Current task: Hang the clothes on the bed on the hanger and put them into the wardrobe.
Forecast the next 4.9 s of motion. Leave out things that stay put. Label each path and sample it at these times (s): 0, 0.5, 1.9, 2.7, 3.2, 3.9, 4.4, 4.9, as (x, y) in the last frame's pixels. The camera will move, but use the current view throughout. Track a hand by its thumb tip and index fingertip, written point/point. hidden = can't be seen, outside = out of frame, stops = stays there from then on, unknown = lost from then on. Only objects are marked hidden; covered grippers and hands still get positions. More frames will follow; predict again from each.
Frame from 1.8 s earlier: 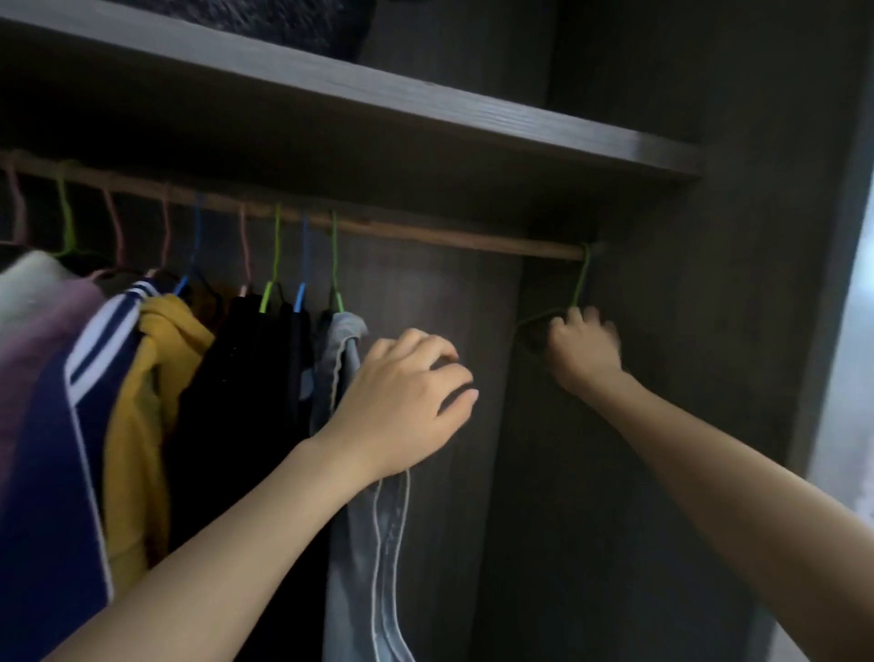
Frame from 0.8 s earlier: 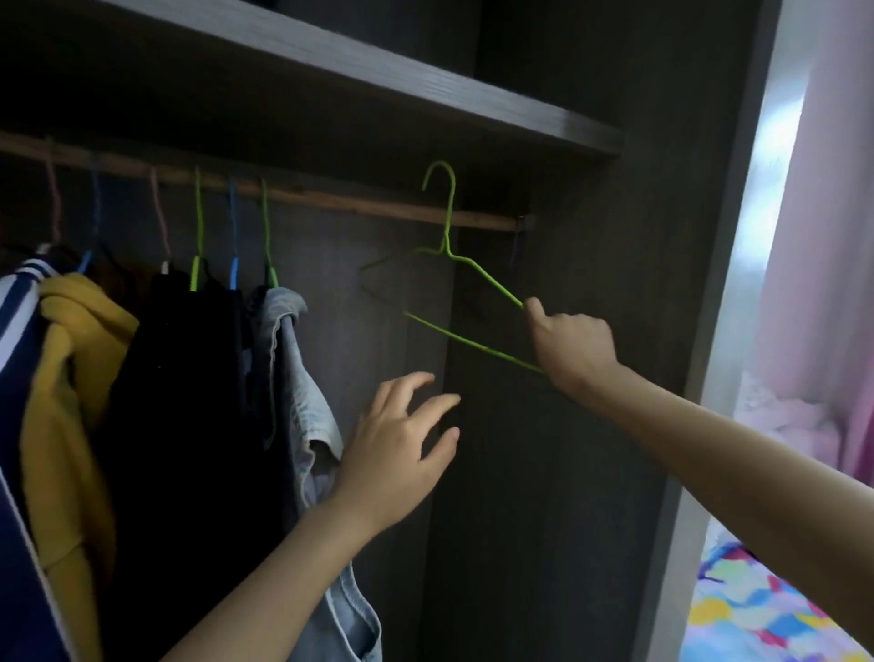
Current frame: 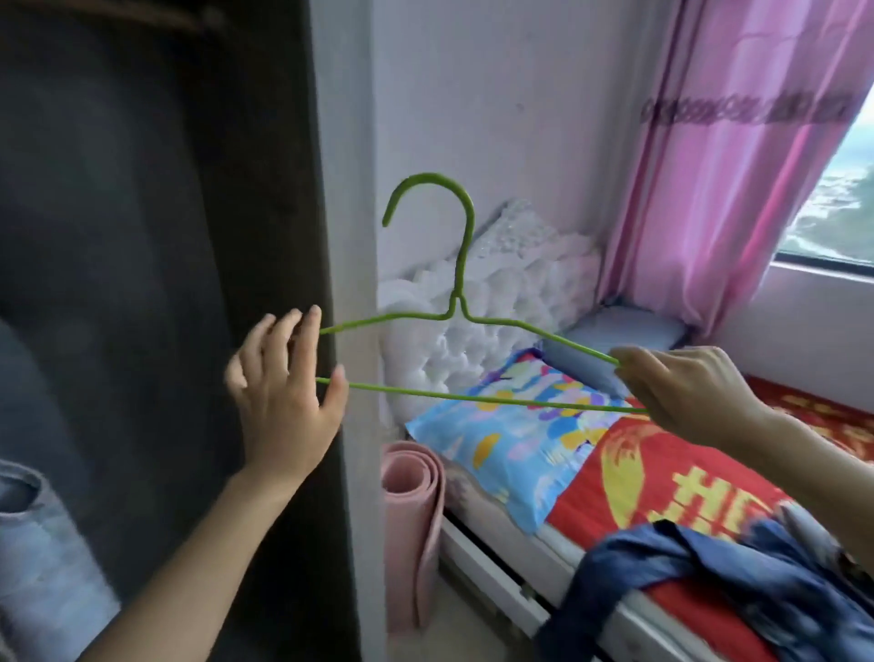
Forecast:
green wire hanger: (459, 332) outside outside hidden hidden hidden hidden hidden
left hand: (336, 362)/(314, 317) (762, 540)/(753, 518) outside unknown
right hand: (615, 356)/(609, 359) outside outside unknown

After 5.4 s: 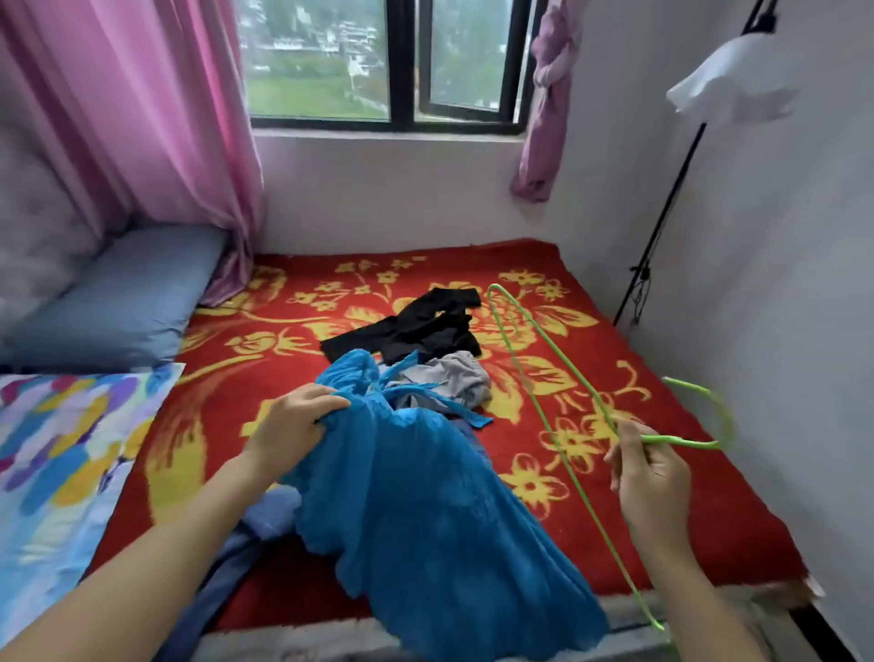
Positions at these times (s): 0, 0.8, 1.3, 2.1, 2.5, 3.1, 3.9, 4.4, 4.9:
green wire hanger: (598, 437) (399, 456) (358, 456) (436, 363) (459, 349) (367, 333) (432, 229) (462, 215) (439, 204)
blue sleeveless dress: (430, 512) (412, 527) (370, 489) (390, 456) (402, 430) (383, 430) (422, 393) (425, 347) (415, 340)
left hand: (306, 434)/(343, 414) (338, 561)/(349, 562) (329, 526)/(354, 493) (344, 408)/(347, 425) (312, 357)/(312, 352) (312, 327)/(325, 313) (356, 376)/(364, 403) (376, 326)/(382, 334) (329, 295)/(326, 286)
right hand: (623, 418)/(603, 450) (417, 472)/(406, 473) (352, 484)/(360, 460) (436, 387)/(443, 365) (451, 359)/(465, 356) (363, 360)/(374, 342) (422, 248)/(443, 236) (456, 231)/(480, 223) (429, 225)/(455, 216)

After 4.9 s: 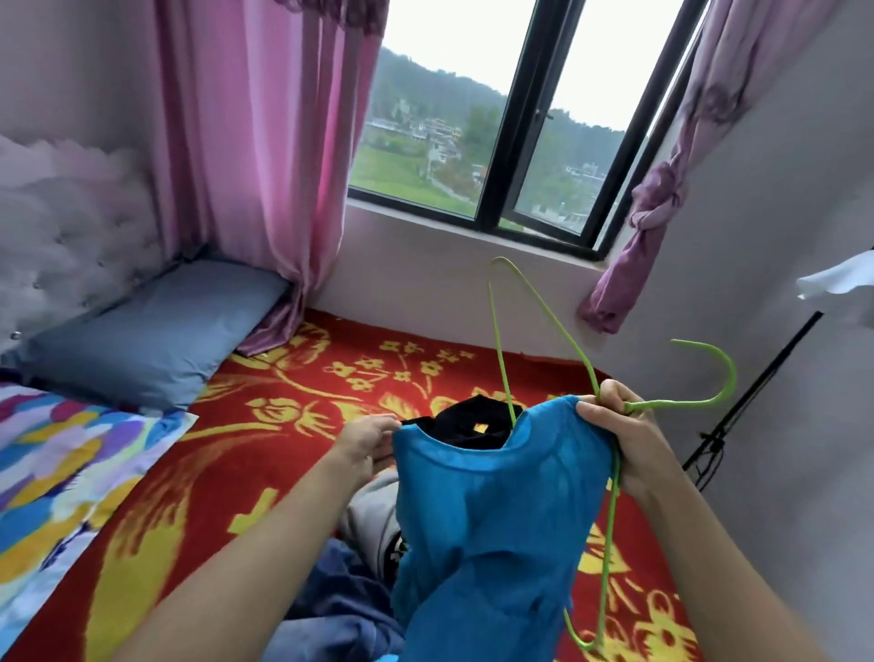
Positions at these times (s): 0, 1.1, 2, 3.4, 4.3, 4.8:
green wire hanger: (593, 390) (494, 552) (454, 564) (375, 483) (385, 530) (359, 468)
blue sleeveless dress: (498, 532) (374, 600) (368, 612) (345, 615) (386, 599) (349, 592)
left hand: (401, 431)/(402, 421) (282, 549)/(288, 530) (294, 577)/(301, 558) (286, 527)/(296, 515) (294, 562)/(304, 540) (251, 491)/(268, 474)
right hand: (571, 410)/(615, 417) (515, 576)/(505, 569) (440, 537)/(458, 569) (414, 588)/(408, 582) (516, 510)/(543, 490) (475, 483)/(453, 478)

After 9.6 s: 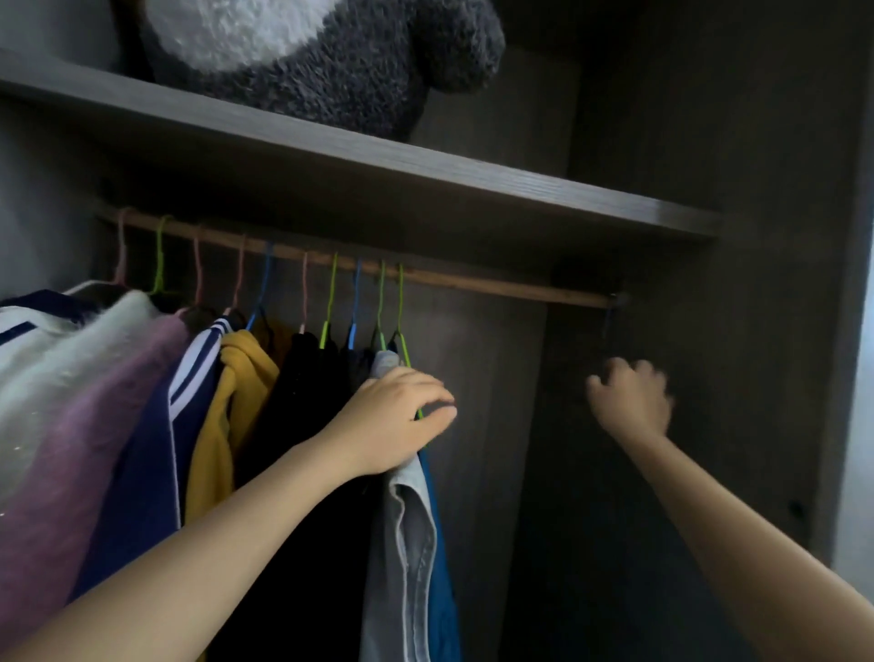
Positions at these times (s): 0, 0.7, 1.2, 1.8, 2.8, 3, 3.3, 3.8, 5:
purple wire hanger: (604, 344) (599, 360) (563, 367) (852, 631) hidden hidden hidden hidden hidden
left hand: (456, 399)/(458, 385) (485, 437)/(483, 444) (511, 489)/(506, 480) (844, 641)/(786, 546) unknown
right hand: (592, 375)/(608, 369) (659, 392)/(641, 398) (652, 431)/(631, 439) outside unknown

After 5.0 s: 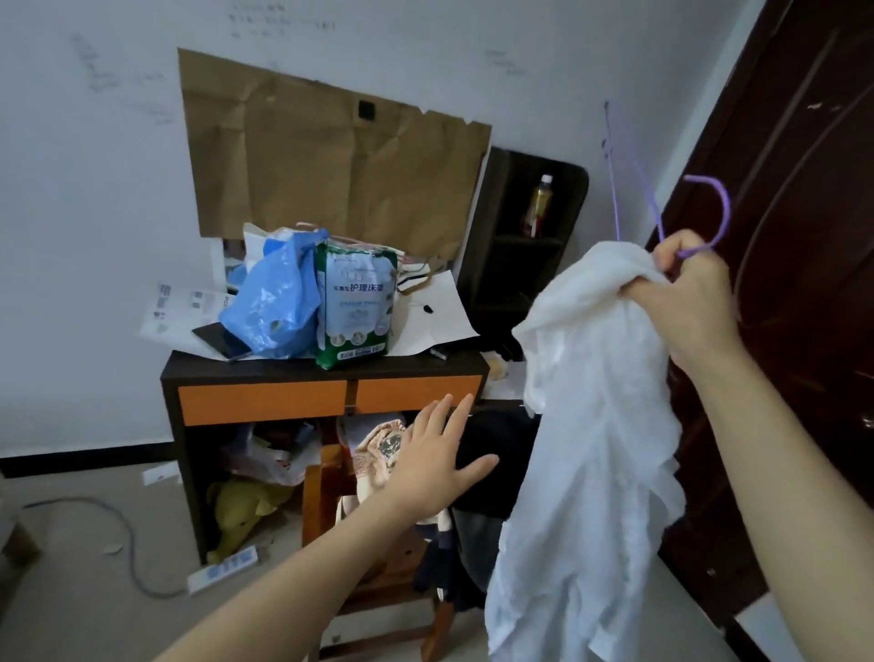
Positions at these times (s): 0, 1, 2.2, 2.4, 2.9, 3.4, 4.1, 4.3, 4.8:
purple wire hanger: (653, 259) outside hidden hidden hidden hidden hidden hidden outside
white blouse: (594, 450) outside hidden hidden hidden hidden hidden hidden outside
right hand: (617, 279)/(658, 273) outside unknown

